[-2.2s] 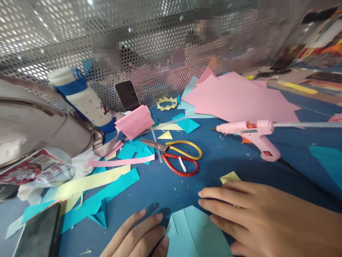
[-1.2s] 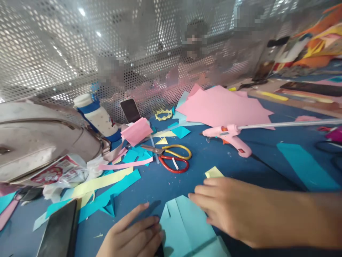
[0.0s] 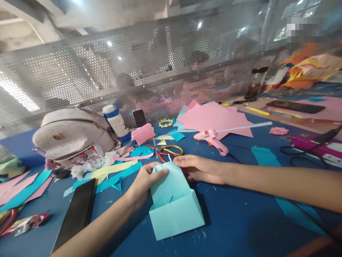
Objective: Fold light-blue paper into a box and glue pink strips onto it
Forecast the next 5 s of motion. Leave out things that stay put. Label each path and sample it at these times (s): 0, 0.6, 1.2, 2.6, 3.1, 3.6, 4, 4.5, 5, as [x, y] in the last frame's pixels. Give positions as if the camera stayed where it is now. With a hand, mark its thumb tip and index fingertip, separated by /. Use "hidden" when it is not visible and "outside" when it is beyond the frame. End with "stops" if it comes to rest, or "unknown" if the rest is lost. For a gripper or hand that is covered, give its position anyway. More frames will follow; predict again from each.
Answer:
light-blue folded paper box: [174, 201] [172, 189] [178, 195] [180, 192] [180, 196] [179, 197] [181, 195] [179, 190] [175, 195]
left hand: [171, 169]/[164, 173] [164, 169]/[161, 172] [164, 173]/[163, 172] [166, 177]/[169, 176] [166, 177]/[169, 180] [165, 176]/[167, 180] [164, 174]/[164, 181] stops
right hand: [172, 162]/[175, 165] [169, 166]/[175, 168] [172, 179]/[173, 174] [173, 177]/[169, 175] [170, 177]/[171, 179] [171, 177]/[171, 178] [171, 175]/[173, 176] [171, 174]/[176, 175] [169, 176]/[172, 177]

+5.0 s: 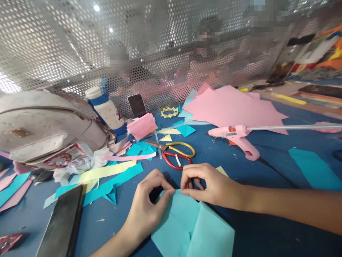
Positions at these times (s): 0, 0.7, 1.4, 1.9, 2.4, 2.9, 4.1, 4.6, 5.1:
light-blue folded paper box: [192, 227] [190, 207] [191, 226] [191, 222] [189, 218] [187, 218] [186, 225] [191, 224] [195, 224]
left hand: [173, 187]/[174, 197] [163, 182]/[161, 164] [178, 191]/[178, 188] [173, 191]/[172, 178] [175, 189]/[178, 187] [174, 190]/[177, 185] [176, 190]/[178, 187] [178, 193]/[182, 194] [177, 193]/[178, 200]
right hand: [182, 193]/[185, 194] [185, 170]/[193, 174] [183, 197]/[184, 193] [184, 186]/[188, 187] [184, 182]/[185, 181] [184, 188]/[177, 182] [183, 189]/[178, 188] [181, 190]/[181, 189] [182, 186]/[187, 191]

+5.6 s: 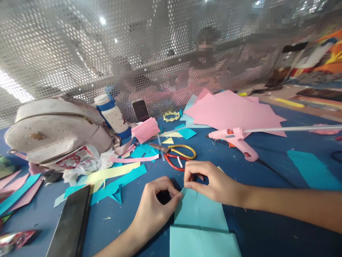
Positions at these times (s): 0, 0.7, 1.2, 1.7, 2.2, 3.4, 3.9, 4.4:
light-blue folded paper box: [201, 226] [195, 219] [191, 202] [184, 203] [184, 217] [183, 246] [176, 239] [174, 230]
folded yellow paper piece: [220, 170] [220, 170] [220, 170] [220, 170] [220, 170] [220, 170] [228, 178] [201, 132]
left hand: [180, 192]/[178, 202] [174, 186]/[168, 199] [167, 174]/[163, 171] [164, 174]/[157, 161] [167, 176]/[158, 172] [188, 220]/[200, 210] [172, 209]/[183, 201] [172, 196]/[173, 186]
right hand: [184, 184]/[190, 189] [186, 172]/[192, 179] [188, 169]/[184, 164] [187, 164]/[187, 168] [189, 178]/[187, 172] [203, 196]/[205, 205] [230, 165]/[236, 174] [202, 79]/[206, 92]

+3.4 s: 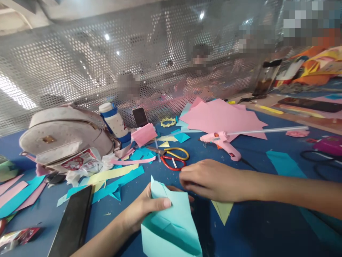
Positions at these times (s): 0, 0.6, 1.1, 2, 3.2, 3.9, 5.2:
light-blue folded paper box: [171, 223] [166, 220] [166, 215] [161, 209] [163, 205] [163, 207] [164, 209]
folded yellow paper piece: [222, 209] [210, 173] [190, 135] stops
left hand: [175, 201]/[187, 198] [163, 196]/[174, 192] [163, 186]/[166, 181] [163, 175]/[162, 179] [164, 177]/[164, 174] [166, 180]/[167, 176] [166, 185]/[166, 185]
right hand: [190, 188]/[191, 195] [210, 160]/[215, 167] [185, 93]/[192, 102] [168, 174]/[164, 172] [173, 170]/[171, 170] [173, 176]/[174, 173] [180, 185]/[174, 182]

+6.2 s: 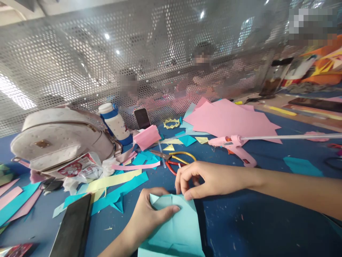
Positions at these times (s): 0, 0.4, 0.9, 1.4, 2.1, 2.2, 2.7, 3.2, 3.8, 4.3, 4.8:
light-blue folded paper box: [172, 230] [171, 229] [172, 228] [171, 223] [172, 224] [172, 224] [171, 222] [171, 223] [174, 221] stops
left hand: [179, 204]/[169, 206] [177, 202]/[162, 207] [173, 196]/[163, 204] [170, 188]/[157, 200] [169, 193]/[162, 202] [168, 192]/[161, 200] [168, 189]/[157, 200] [170, 190]/[168, 194] [170, 191]/[168, 193] [170, 191]/[169, 191] [168, 188]/[169, 184]
right hand: [185, 204]/[188, 202] [189, 209]/[187, 207] [188, 199]/[181, 193] [180, 194]/[181, 184] [182, 203]/[181, 188] [180, 199]/[179, 189] [176, 196]/[172, 188] [176, 194]/[175, 187] [176, 189]/[178, 185] [175, 186]/[177, 185] [175, 184]/[178, 183]

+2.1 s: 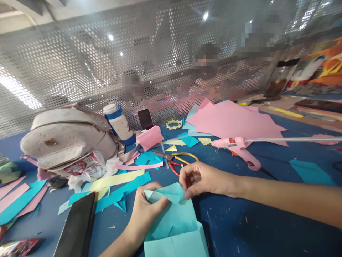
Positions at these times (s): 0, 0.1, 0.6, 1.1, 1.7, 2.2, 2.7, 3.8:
light-blue folded paper box: [175, 225] [175, 224] [174, 222] [175, 223] [177, 221] [179, 222] [178, 223] [189, 233]
left hand: [172, 194]/[165, 202] [171, 192]/[164, 200] [171, 190]/[160, 200] [173, 191]/[171, 195] [173, 191]/[171, 193] [173, 192]/[172, 192] [171, 188]/[173, 185] [172, 187]/[173, 195]
right hand: [185, 204]/[184, 189] [183, 200]/[183, 189] [180, 197]/[176, 188] [179, 195]/[179, 188] [179, 190]/[181, 185] [178, 186]/[180, 186] [178, 185]/[182, 184] [179, 188]/[181, 191]

